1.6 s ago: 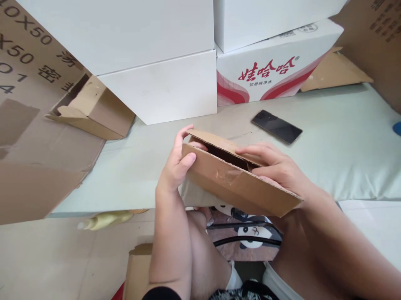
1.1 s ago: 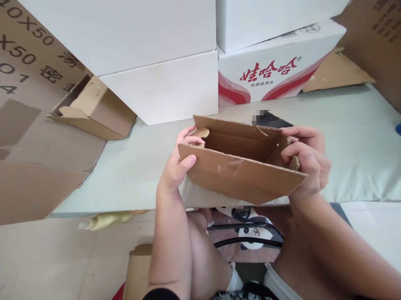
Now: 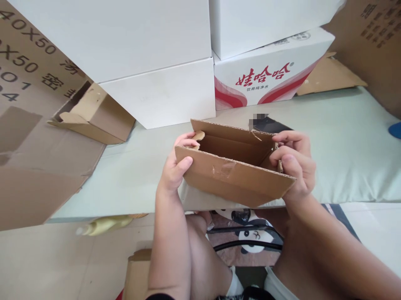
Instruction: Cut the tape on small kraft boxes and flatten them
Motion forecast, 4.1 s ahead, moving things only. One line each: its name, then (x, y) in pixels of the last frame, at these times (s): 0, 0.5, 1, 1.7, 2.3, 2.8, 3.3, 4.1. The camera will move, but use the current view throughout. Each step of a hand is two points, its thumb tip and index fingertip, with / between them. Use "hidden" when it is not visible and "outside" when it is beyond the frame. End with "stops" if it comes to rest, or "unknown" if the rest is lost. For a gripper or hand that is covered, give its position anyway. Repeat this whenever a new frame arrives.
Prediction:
small kraft box: (235, 165) (235, 165) (235, 165) (234, 165) (235, 165) (232, 164) (225, 162) (220, 139)
left hand: (194, 160)/(197, 148) (193, 160)/(197, 148) (193, 159)/(197, 148) (194, 157)/(199, 149) (192, 157)/(198, 148) (190, 167)/(185, 146) (177, 146)/(162, 146) (178, 152)/(169, 150)
right hand: (286, 155)/(270, 171) (284, 154)/(269, 172) (283, 154)/(269, 173) (283, 153)/(269, 173) (283, 154)/(269, 172) (294, 157)/(274, 166) (275, 156)/(281, 130) (254, 157)/(267, 130)

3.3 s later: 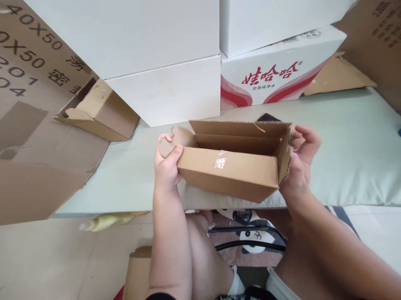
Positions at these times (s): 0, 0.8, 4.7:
small kraft box: (232, 161) (226, 137) (233, 136)
left hand: (184, 143)/(168, 143) (182, 150)/(173, 147) (182, 146)/(183, 136)
right hand: (285, 155)/(291, 129) (261, 157)/(276, 129) (241, 180)/(239, 177)

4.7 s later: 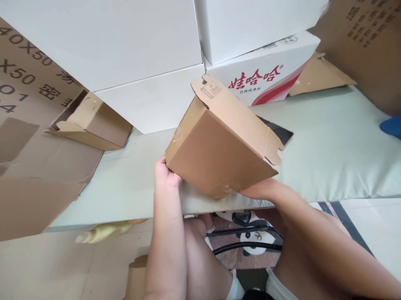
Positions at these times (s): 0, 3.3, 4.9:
small kraft box: (222, 140) (217, 163) outside
left hand: (173, 153)/(175, 142) (170, 160)/(172, 140) (202, 141)/(201, 151)
right hand: (233, 182)/(231, 180) (258, 145)/(266, 129) (365, 111)/outside

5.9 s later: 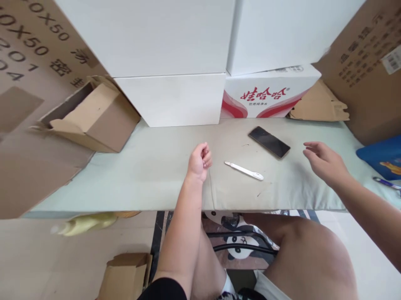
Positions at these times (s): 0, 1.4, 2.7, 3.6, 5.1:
small kraft box: (94, 117) (143, 157) (204, 170) (203, 173) hidden
left hand: (206, 143)/(204, 154) (45, 205)/(64, 210) (192, 142)/(179, 138) (191, 144)/(183, 138) unknown
right hand: (304, 150)/(301, 147) (148, 187)/(150, 190) (240, 188)/(229, 183) (233, 200)/(223, 179) (248, 161)/(246, 140)

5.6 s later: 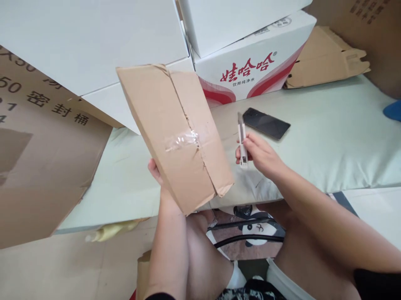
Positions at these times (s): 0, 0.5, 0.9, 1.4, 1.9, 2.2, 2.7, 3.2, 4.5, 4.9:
small kraft box: (175, 137) (179, 135) (181, 132) (174, 131) (166, 122) (200, 130) (215, 129) (204, 150) (224, 137) (201, 120)
white utility knife: (242, 142) (235, 142) (237, 140) (226, 151) (238, 146) hidden hidden hidden hidden hidden
right hand: (238, 141)/(237, 148) (241, 149)/(234, 159) (246, 149)/(231, 155) (236, 157)/(224, 162) (237, 149)/(234, 141) (234, 153)/(229, 132) (266, 140)/(260, 123) (227, 158)/(247, 121) (252, 139)/(248, 128) (239, 153)/(238, 136)

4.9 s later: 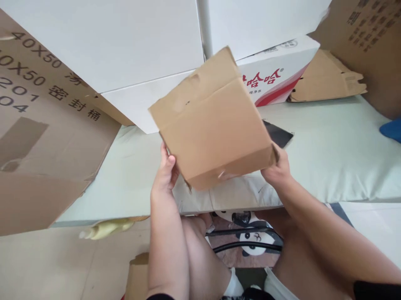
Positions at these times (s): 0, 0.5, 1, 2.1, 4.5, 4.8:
small kraft box: (213, 123) (228, 177) (269, 184) (236, 177) (325, 72) (325, 72)
left hand: (174, 156)/(176, 142) (182, 168)/(190, 160) (219, 169)/(215, 150) (190, 152)/(180, 144) (195, 148)/(195, 151) (184, 154)/(184, 154)
right hand: (247, 156)/(247, 140) (306, 134)/(265, 132) unknown

